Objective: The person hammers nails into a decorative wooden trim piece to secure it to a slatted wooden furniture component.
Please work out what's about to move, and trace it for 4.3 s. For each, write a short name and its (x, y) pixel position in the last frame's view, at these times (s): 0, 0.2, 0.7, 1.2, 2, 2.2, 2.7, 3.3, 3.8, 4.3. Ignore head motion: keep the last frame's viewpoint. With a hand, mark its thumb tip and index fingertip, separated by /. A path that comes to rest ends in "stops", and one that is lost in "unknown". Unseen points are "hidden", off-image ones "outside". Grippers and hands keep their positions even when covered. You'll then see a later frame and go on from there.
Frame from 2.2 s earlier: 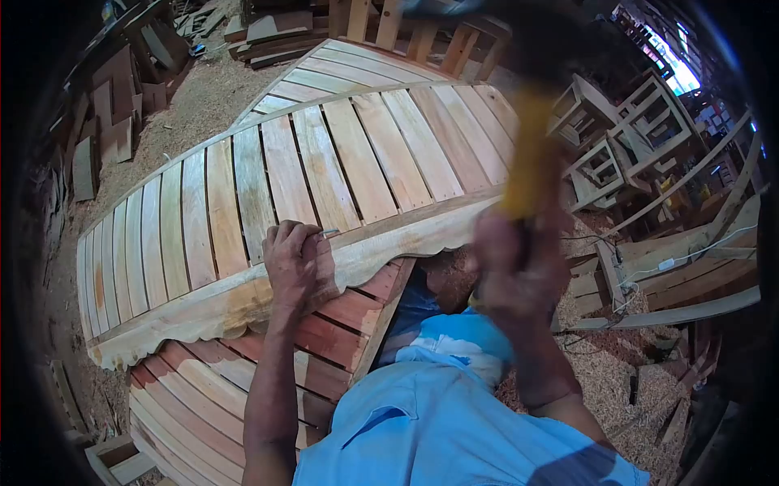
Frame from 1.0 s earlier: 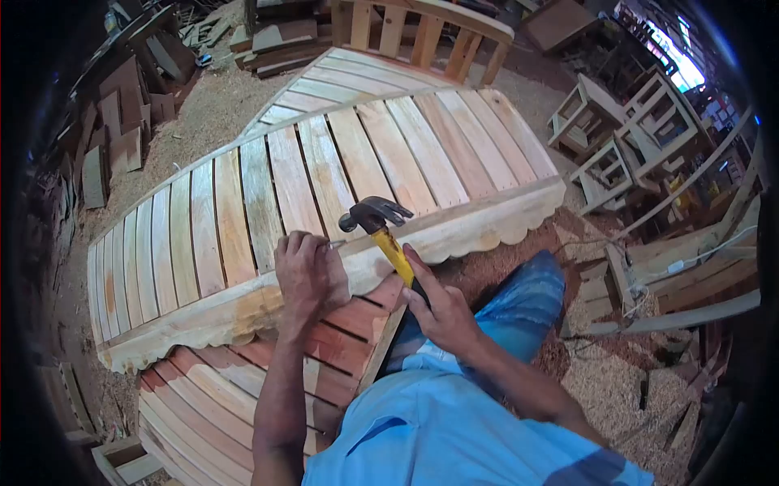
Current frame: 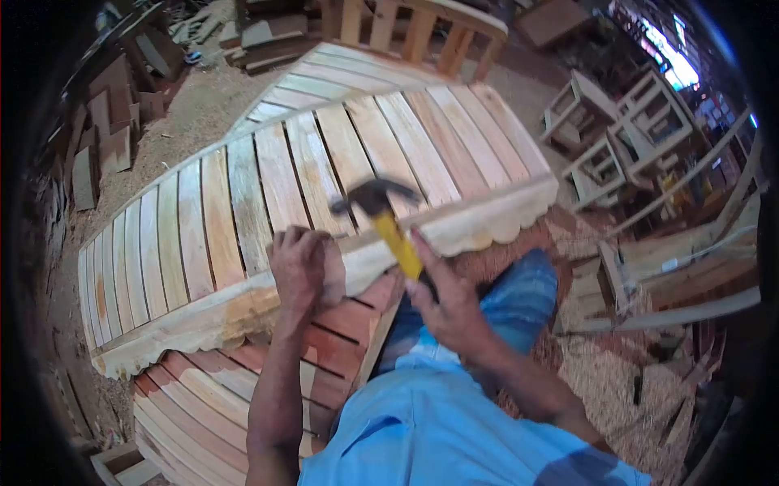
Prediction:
claw hammer with yellow and black handle: (399, 247) (599, 202) (457, 234) (464, 219) (528, 204) (693, 207) (439, 239) (690, 210) (603, 166) (427, 248)
small metal nail punch: (336, 237) (337, 237) (337, 229) (362, 225) (371, 221) (375, 221) (372, 218) (362, 227) stops
left hand: (320, 244)/(323, 237) (322, 243)/(324, 237) (325, 235)/(324, 230) (350, 229)/(351, 223) (358, 226)/(360, 222) (363, 226)/(363, 220) (357, 216)/(358, 212) (348, 234)/(351, 227) stops
right hand: (410, 283)/(415, 237) (546, 247)/(550, 173) (456, 282)/(479, 224) (465, 252)/(485, 202) (508, 252)/(548, 182) (672, 210)/(707, 163) (446, 283)/(459, 232) (692, 190)/(705, 134) (557, 187)/(572, 150) (431, 281)/(438, 237)

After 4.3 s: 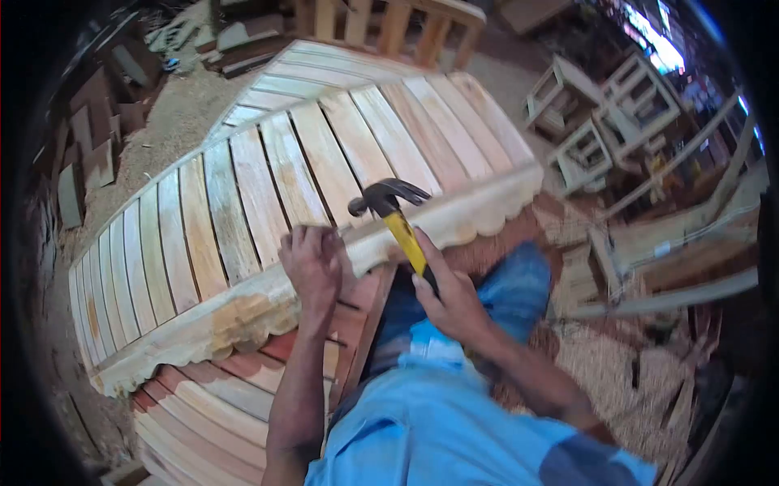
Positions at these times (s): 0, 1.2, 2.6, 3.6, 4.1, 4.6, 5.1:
claw hammer with yellow and black handle: (408, 245) (515, 219) (566, 218) (507, 186) (277, 291) (85, 201) (90, 195)
small metal nail punch: (342, 230) hidden hidden (175, 282) (188, 298) stops
slatted wooden panel with scalloped trim: (265, 207) (233, 227) (306, 197) (308, 191) stops
left hand: (324, 238)/(325, 229) (145, 378)/(136, 368) (222, 335)/(229, 331) (172, 288)/(168, 282) (185, 307)/(181, 300) stops
right hand: (414, 280)/(418, 234) (493, 218)/(483, 214) (569, 197)/(558, 193) (498, 204)/(510, 173) (306, 313)/(278, 275) (77, 265)/(98, 92) (100, 247)/(78, 150)

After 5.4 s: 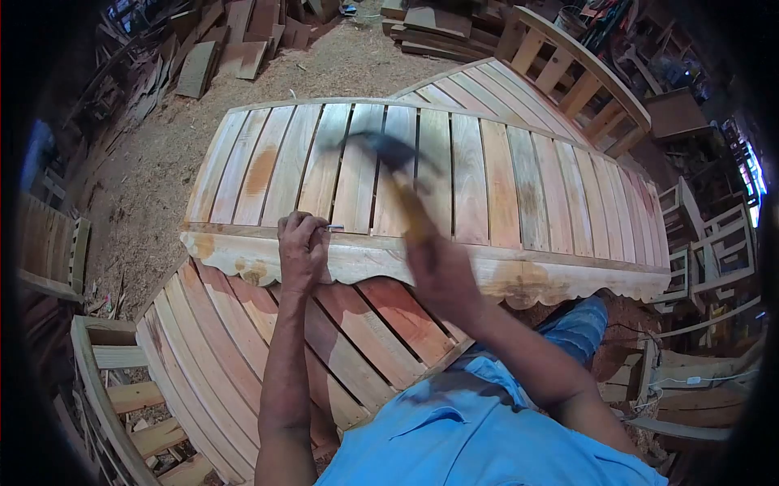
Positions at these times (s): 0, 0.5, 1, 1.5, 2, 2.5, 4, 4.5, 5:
claw hammer with yellow and black handle: (416, 216) (448, 222) (580, 164) (428, 232) (406, 266) (467, 251) (473, 287) (708, 241) (571, 225)
small metal nail punch: (333, 227) (322, 211) (345, 229) (347, 230) (347, 230) (372, 229) (377, 221) (392, 230) (391, 231)
left hand: (317, 232)/(323, 223) (313, 225)/(315, 215) (332, 231)/(334, 223) (332, 233)/(334, 225) (332, 233)/(333, 226) (358, 232)/(361, 224) (363, 227)/(366, 219) (379, 232)/(381, 225) (378, 234)/(381, 226)
right hand: (408, 249)/(419, 187) (434, 255)/(452, 196) (560, 207)/(576, 140) (436, 267)/(442, 217) (419, 299)/(420, 248) (474, 292)/(483, 244) (480, 319)/(488, 276) (689, 247)/(683, 186) (548, 270)/(576, 204)

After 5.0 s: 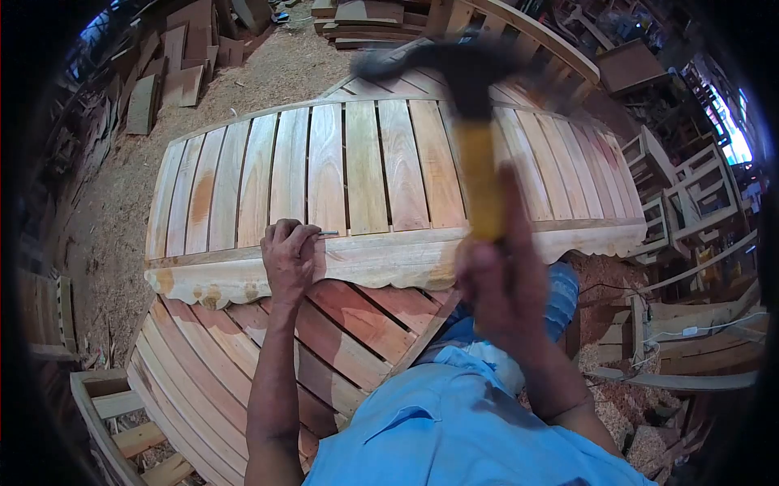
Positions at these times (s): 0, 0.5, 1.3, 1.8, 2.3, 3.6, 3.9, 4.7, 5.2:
claw hammer with yellow and black handle: (483, 194) (397, 246) (427, 238) (507, 243) (564, 213) (455, 289) (496, 299) (492, 260) (745, 261)
small metal nail punch: (326, 233) (327, 235) (355, 229) (356, 231) (365, 226) (367, 229) (426, 219) (432, 220) (437, 223)
left hand: (314, 239)/(315, 230) (312, 239)/(314, 229) (343, 235)/(344, 226) (340, 235)/(343, 226) (352, 229)/(354, 223) (352, 233)/(353, 225) (412, 218)/(414, 212) (421, 224)/(426, 219) (422, 222)/(427, 216)
right hand: (465, 251)/(486, 168) (406, 283)/(409, 237) (428, 279)/(434, 223) (457, 265)/(493, 210) (554, 253)/(589, 186) (461, 328)/(473, 284) (491, 327)/(511, 286) (497, 284)/(517, 242) (756, 264)/(729, 241)

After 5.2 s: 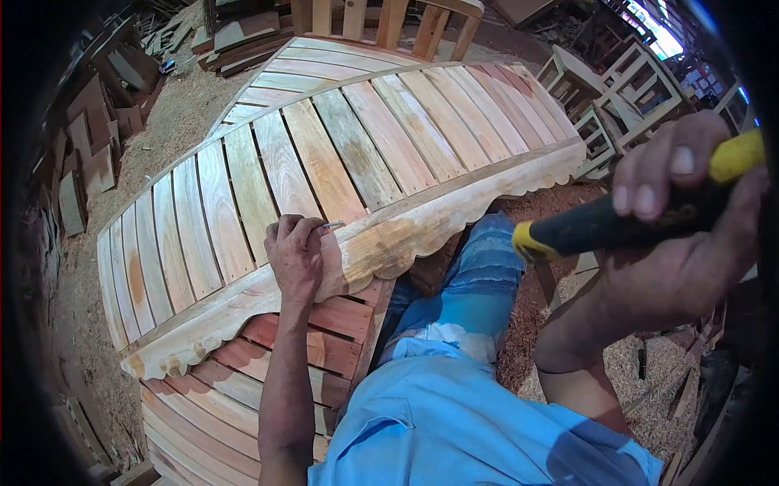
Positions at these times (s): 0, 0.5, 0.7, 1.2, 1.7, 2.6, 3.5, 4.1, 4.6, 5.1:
claw hammer with yellow and black handle: (724, 168) (460, 185) (677, 189) (425, 232) (713, 222) (568, 177) (543, 128) (451, 161) (351, 261) (653, 208)
small metal nail punch: (332, 226) (322, 223) (331, 226) (326, 215) (346, 217) (292, 239) stops
left hand: (318, 231)/(320, 223) (312, 230)/(313, 223) (317, 231)/(320, 224) (317, 218)/(317, 213) (331, 225)/(333, 217) (279, 245)/(279, 239) (278, 249)/(280, 240) stops
right hand: (745, 171)/(686, 140) (464, 224)/(477, 160) (675, 202)/(641, 143) (432, 267)/(441, 213) (754, 224)/(698, 199) (561, 202)/(596, 122) (535, 169)/(498, 130) (427, 210)/(456, 124) (358, 281)/(350, 236) (552, 227)/(527, 145)

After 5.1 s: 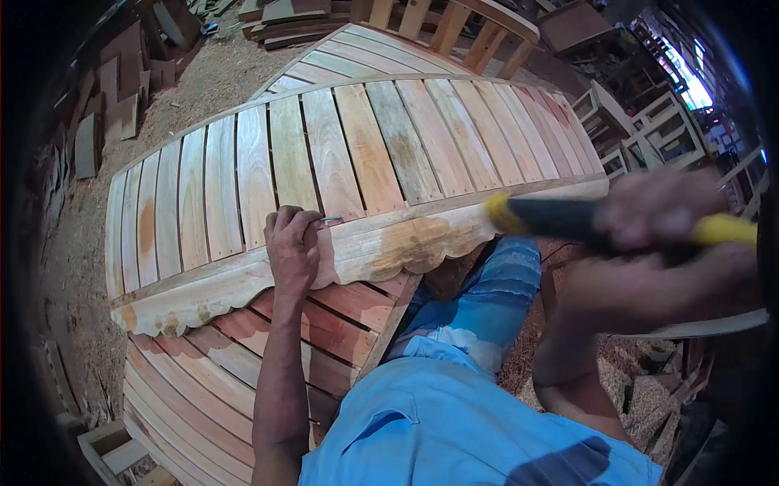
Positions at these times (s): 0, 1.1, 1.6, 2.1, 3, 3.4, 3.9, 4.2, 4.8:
claw hammer with yellow and black handle: (694, 228) (509, 170) (384, 241) (545, 236) (449, 195) (647, 221) (523, 188) (728, 201) (627, 169)
small metal nail punch: (330, 220) (327, 218) (322, 216) (330, 221) (316, 210) (330, 220) (333, 210) (340, 214) (339, 215)
right hand: (631, 231)/(615, 170) (488, 233)/(505, 152) (395, 271)/(398, 231) (486, 242)/(495, 223) (448, 242)/(462, 191) (657, 240)/(593, 210) (512, 226)/(541, 162) (707, 183)/(730, 135) (578, 180)/(600, 103)

